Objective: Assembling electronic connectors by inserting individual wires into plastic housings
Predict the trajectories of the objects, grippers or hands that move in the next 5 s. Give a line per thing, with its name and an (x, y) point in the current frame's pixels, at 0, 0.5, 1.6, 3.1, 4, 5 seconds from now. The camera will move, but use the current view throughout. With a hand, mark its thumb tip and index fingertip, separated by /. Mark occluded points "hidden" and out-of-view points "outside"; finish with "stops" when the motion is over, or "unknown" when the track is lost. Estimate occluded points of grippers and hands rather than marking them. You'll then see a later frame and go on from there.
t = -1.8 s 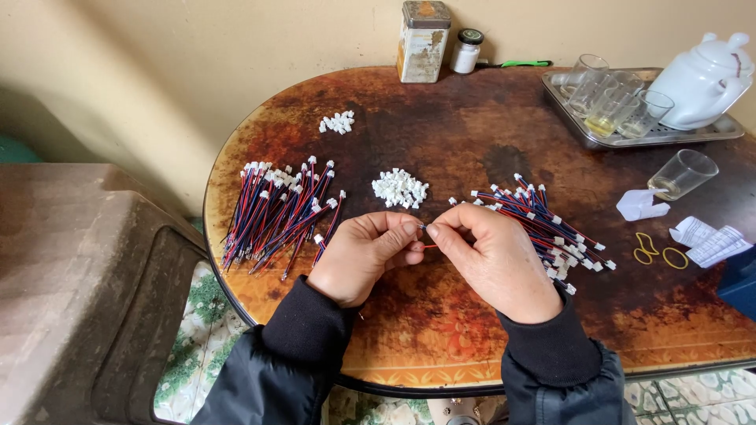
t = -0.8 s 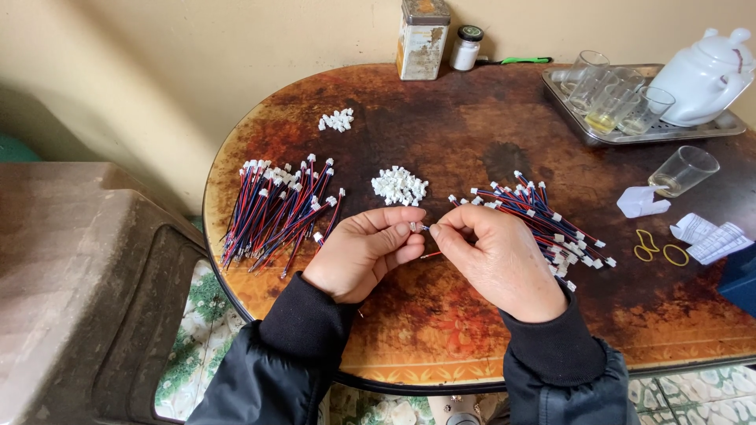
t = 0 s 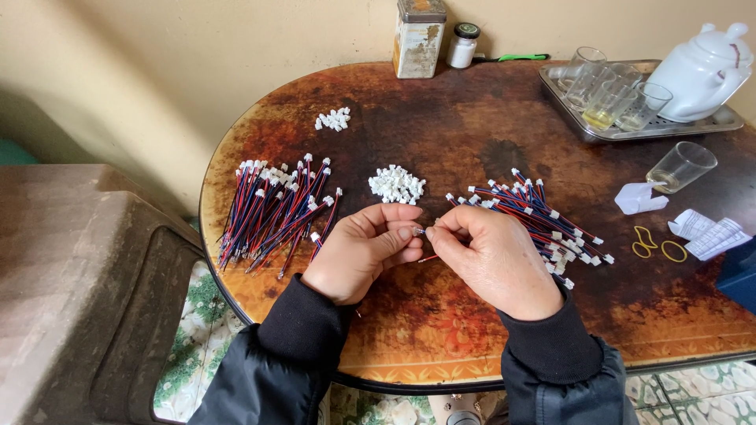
right hand: (436, 230)/(436, 246) (437, 233)/(437, 247) (424, 234)/(422, 239) (422, 244)/(419, 248) (430, 225)/(434, 236) (425, 227)/(425, 234)

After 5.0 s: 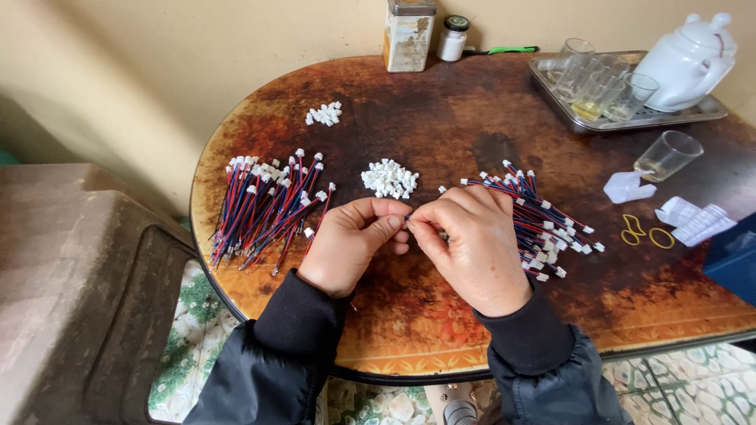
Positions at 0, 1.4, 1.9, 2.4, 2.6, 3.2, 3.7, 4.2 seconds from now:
red and blue wire pair: hidden (330, 277) (330, 277) (330, 277) (332, 276) (352, 193) (375, 209) (375, 206)
left hand: (401, 215)/(408, 211) (231, 193)/(224, 169) unknown

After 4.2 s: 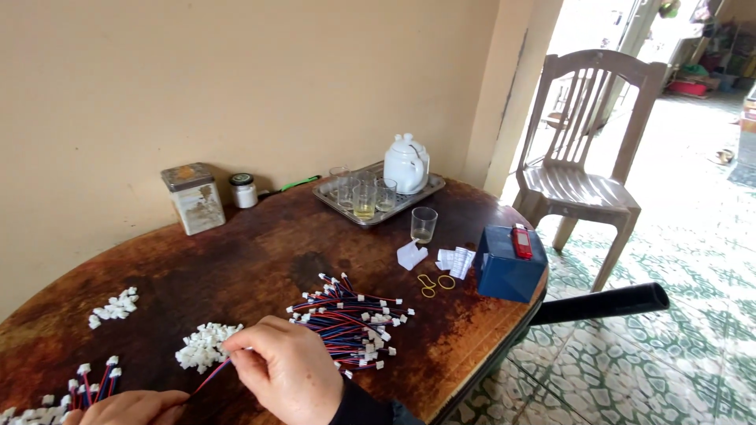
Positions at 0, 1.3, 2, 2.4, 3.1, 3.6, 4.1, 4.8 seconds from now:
red and blue wire pair: (213, 375) (239, 365) (237, 375) (240, 364) (238, 364) (277, 338) stops
heap of white connector housings: (207, 346) (207, 346) (207, 346) (207, 346) (207, 346) (223, 344) (209, 341) (194, 387)
single dark wire: hidden hidden hidden (246, 389) (246, 389) (246, 389) (246, 389) (233, 410)
left hand: (179, 407)/(192, 399) (217, 382)/(225, 375) (211, 389)/(217, 394) (209, 385)/(213, 370) (207, 383)/(209, 391) (223, 354)/(229, 340) (248, 358)/(250, 345) outside
right hand: (235, 348)/(227, 347) (238, 375)/(230, 345) (231, 376)/(227, 357) (239, 376)/(242, 377) (238, 375)/(234, 366) (267, 337)/(263, 341) stops

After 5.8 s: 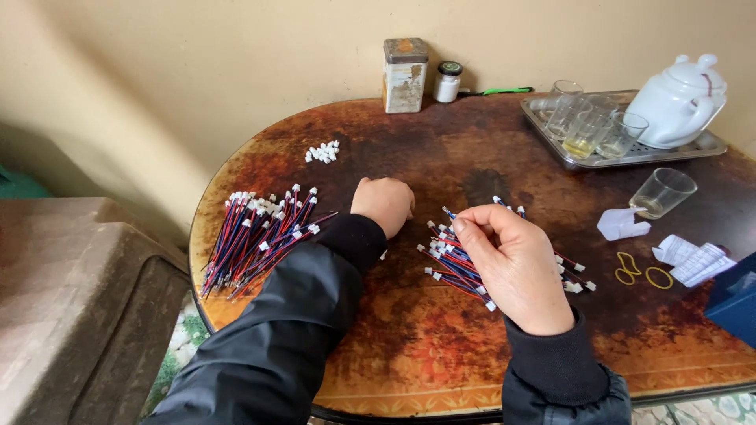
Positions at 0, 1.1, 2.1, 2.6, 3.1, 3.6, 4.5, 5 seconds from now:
red and blue wire pair: (456, 228) (394, 236) (395, 246) (396, 247) (393, 246) (393, 244) (394, 251) (394, 254)
white plastic connector housing: hidden (378, 225) (384, 236) (384, 238) stops
left hand: (412, 215)/(408, 211) (373, 223)/(383, 215) (384, 239)/(389, 238) (381, 240)/(386, 239) (380, 236)/(386, 239) (374, 232)/(381, 233) (369, 233)/(376, 221) (371, 234)/(375, 221)
right hand: (461, 225)/(454, 226) (396, 231)/(395, 232) (402, 238)/(399, 245) (400, 236)/(398, 244) (398, 237)/(399, 242) (398, 235)/(396, 243) (397, 242)/(394, 250) (396, 243)/(395, 252)

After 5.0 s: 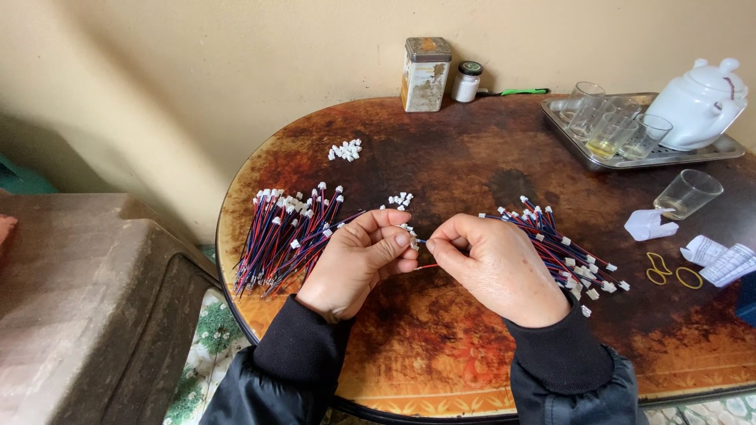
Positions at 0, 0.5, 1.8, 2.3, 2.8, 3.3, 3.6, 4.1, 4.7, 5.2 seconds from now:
left hand: (407, 234)/(408, 221) (404, 236)/(409, 224) (405, 239)/(410, 226) (404, 239)/(410, 226) (405, 239)/(410, 226) (405, 241)/(412, 228) (402, 236)/(412, 234) stops

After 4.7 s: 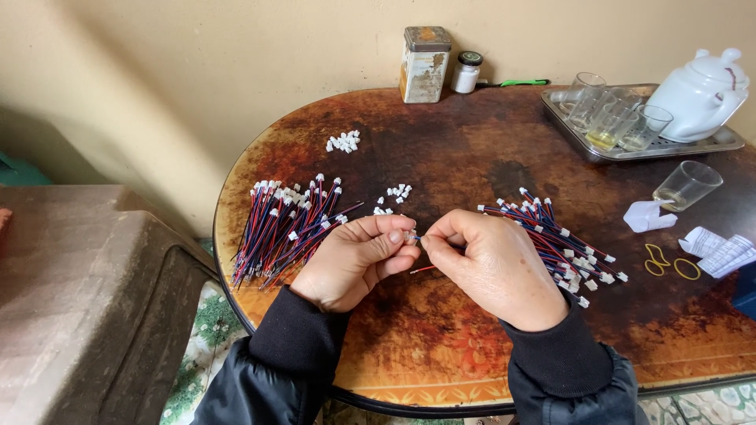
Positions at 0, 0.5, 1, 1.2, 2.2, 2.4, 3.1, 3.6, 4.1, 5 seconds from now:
red and blue wire pair: (426, 251) (425, 252) (420, 255) (422, 251) (420, 233) (420, 233) (436, 238) (498, 229) hidden hidden
white plastic connector housing: (410, 237) (412, 238) (411, 240) (410, 236) (404, 232) (404, 230) (410, 230) (475, 225) hidden hidden
red and blue wire pair: hidden hidden hidden hidden hidden hidden hidden hidden (318, 233) (421, 240)
left hand: (399, 232)/(411, 227) (402, 234)/(411, 229) (404, 237)/(412, 233) (403, 231)/(411, 226) (397, 233)/(407, 223) (397, 234)/(406, 223) (392, 229)/(398, 217) (318, 246)/(310, 236) (313, 233)/(310, 242) (421, 249)/(422, 259)
right hand: (431, 237)/(428, 247) (430, 237)/(430, 245) (423, 238)/(423, 249) (426, 235)/(418, 242) (426, 230)/(432, 248) (423, 230)/(432, 249) (426, 230)/(430, 236) (483, 231)/(491, 226) (445, 242)/(450, 240) (434, 241)/(426, 231)

